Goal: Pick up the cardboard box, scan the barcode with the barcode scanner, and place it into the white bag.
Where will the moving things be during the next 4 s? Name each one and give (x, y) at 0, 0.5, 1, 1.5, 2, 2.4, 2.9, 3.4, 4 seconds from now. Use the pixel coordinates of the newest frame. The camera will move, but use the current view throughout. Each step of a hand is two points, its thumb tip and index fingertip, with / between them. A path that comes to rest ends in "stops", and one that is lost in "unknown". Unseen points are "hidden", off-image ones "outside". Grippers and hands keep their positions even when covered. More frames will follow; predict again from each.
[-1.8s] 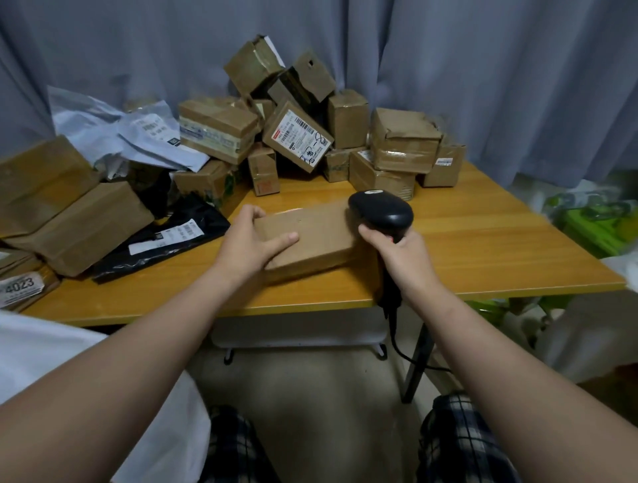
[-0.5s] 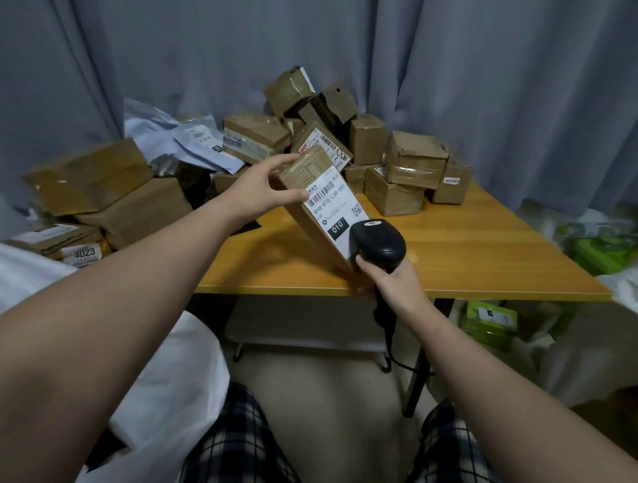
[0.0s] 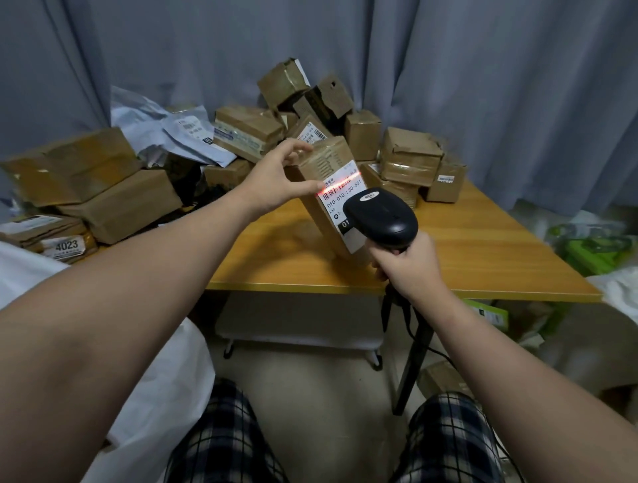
black barcode scanner: (382, 219) (386, 231) (388, 232) (371, 218) (58, 302) (54, 366) (105, 351) (251, 253) (365, 166)
cardboard box with 010 label: (333, 197) (331, 200) (332, 199) (308, 189) outside outside (31, 451) hidden hidden
left hand: (325, 186)/(315, 151) (326, 179)/(321, 141) (324, 177)/(319, 140) (304, 183)/(291, 139) outside (20, 391)/(7, 358) (67, 365)/(56, 353) (213, 269)/(208, 249) (310, 181)/(312, 146)
right hand: (361, 241)/(369, 243) (370, 253)/(377, 263) (373, 254)/(379, 260) (349, 245)/(358, 253) (55, 342)/(70, 348) (61, 384)/(80, 384) (110, 369)/(121, 369) (248, 276)/(256, 277) (355, 181)/(359, 192)

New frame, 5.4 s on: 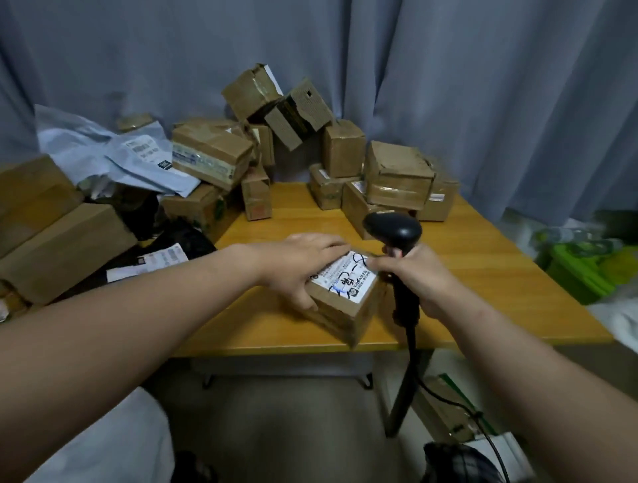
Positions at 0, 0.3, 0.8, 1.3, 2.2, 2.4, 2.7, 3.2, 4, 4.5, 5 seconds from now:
black barcode scanner: (394, 231) (415, 259) (421, 281) (419, 313) (413, 318) (411, 318) (401, 320) (135, 363) (5, 477) (124, 335) (52, 200)
cardboard box with red-logo label: (344, 294) (348, 292) (349, 272) (348, 282) (346, 281) (347, 289) (325, 292) outside outside hidden hidden
left hand: (322, 304)/(354, 241) (318, 270)/(318, 238) (351, 283)/(303, 218) (352, 298)/(308, 216) (354, 298)/(305, 216) (361, 309)/(296, 227) (338, 312)/(264, 236) (14, 455)/outside outside (82, 363)/(53, 320) outside
right hand: (363, 263)/(372, 257) (383, 277)/(393, 263) (396, 301)/(406, 294) (394, 332)/(404, 354) (391, 344)/(397, 360) (389, 343)/(396, 360) (375, 345)/(386, 356) (107, 414)/(148, 407) outside (114, 369)/(137, 370) (43, 229)/(60, 235)

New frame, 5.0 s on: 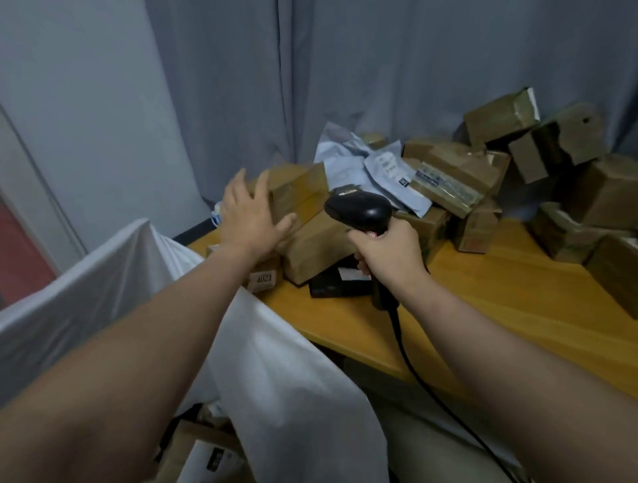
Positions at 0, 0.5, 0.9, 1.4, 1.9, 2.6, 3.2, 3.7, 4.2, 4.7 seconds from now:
black barcode scanner: (360, 210) (342, 195) (454, 209) outside outside outside outside outside outside outside
cardboard box with yellow tape: (291, 194) (292, 205) (357, 189) (577, 349) (606, 335) (600, 326) (580, 343) (585, 379) (636, 336) (582, 320)
left hand: (294, 210)/(262, 168) (284, 195)/(253, 172) (375, 236)/(325, 172) outside/(572, 306) outside outside/(581, 292) (590, 300)/(532, 267) outside/(570, 334) (631, 333)/(605, 334) (615, 350)/(533, 268)
right hand: (347, 233)/(354, 241) (329, 211)/(333, 220) (424, 228)/(424, 244) outside outside outside outside outside outside outside

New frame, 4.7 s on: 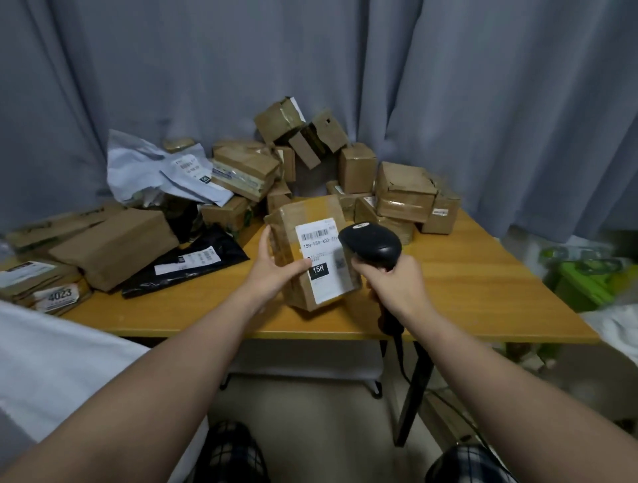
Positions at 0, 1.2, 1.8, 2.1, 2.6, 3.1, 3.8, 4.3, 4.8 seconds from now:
black barcode scanner: (371, 245) (370, 291) (367, 289) (326, 270) (61, 375) (70, 399) (98, 397) (106, 315) (143, 261)
cardboard box with yellow tape: (314, 251) (306, 257) (306, 265) (259, 259) outside outside outside stops
large white woven bag: (65, 378) (65, 378) (65, 378) (65, 378) (65, 378) (65, 378) outside outside (62, 386)
left hand: (313, 261)/(273, 224) (309, 262)/(265, 228) (319, 271)/(268, 227) (275, 270)/(214, 221) outside (28, 451)/outside outside (37, 462)/(18, 474) (102, 294)/(89, 279)
right hand: (352, 261)/(363, 271) (350, 306)/(355, 320) (349, 305)/(354, 319) (308, 291)/(316, 310) (40, 413)/(62, 405) (68, 416)/(84, 416) (100, 444)/(99, 426) (92, 371)/(93, 360) (124, 279)/(136, 267)

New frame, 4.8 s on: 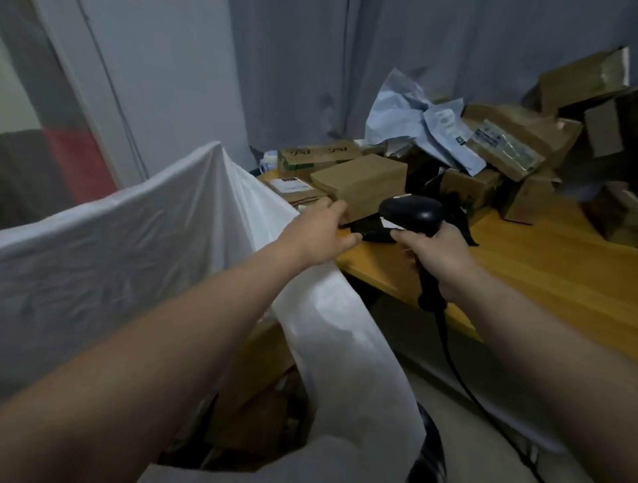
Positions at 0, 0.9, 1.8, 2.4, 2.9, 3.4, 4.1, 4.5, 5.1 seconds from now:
black barcode scanner: (412, 214) (481, 207) outside outside outside outside outside outside (416, 331)
cardboard box with 102 label: (361, 185) (398, 173) outside (614, 271) (617, 274) (617, 273) (624, 274) (632, 285) (343, 276)
left hand: (363, 233)/(351, 213) (379, 223)/(397, 175) outside/(578, 269) (597, 317)/(551, 242) (604, 321)/(554, 241) (608, 324)/(559, 242) (612, 325)/(565, 241) (612, 335)/(567, 250) (350, 354)/(290, 270)
right hand: (390, 227)/(400, 218) (453, 219)/(456, 219) outside outside outside outside outside outside (385, 365)/(399, 333)

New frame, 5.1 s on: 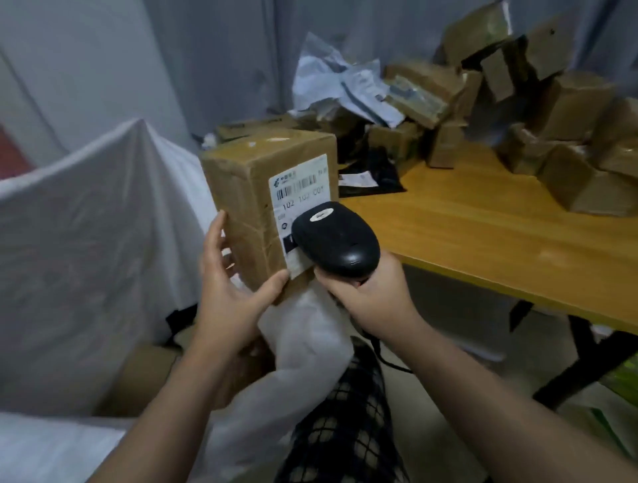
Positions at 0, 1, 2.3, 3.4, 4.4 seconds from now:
black barcode scanner: (336, 240) (266, 256) (339, 168) (588, 197) (557, 189)
cardboard box with 102 label: (274, 209) (191, 284) hidden hidden hidden
small cardboard box with 4023 sticker: (248, 172) (248, 172) (258, 173) (495, 223) (470, 213)
left hand: (289, 273)/(225, 207) (209, 290)/(196, 272) (296, 185)/(277, 166) (449, 225)/(456, 235) (480, 207)/(423, 188)
right hand: (312, 268)/(326, 247) (257, 277)/(273, 257) (321, 179)/(331, 176) (555, 216)/(561, 205) (528, 196)/(528, 201)

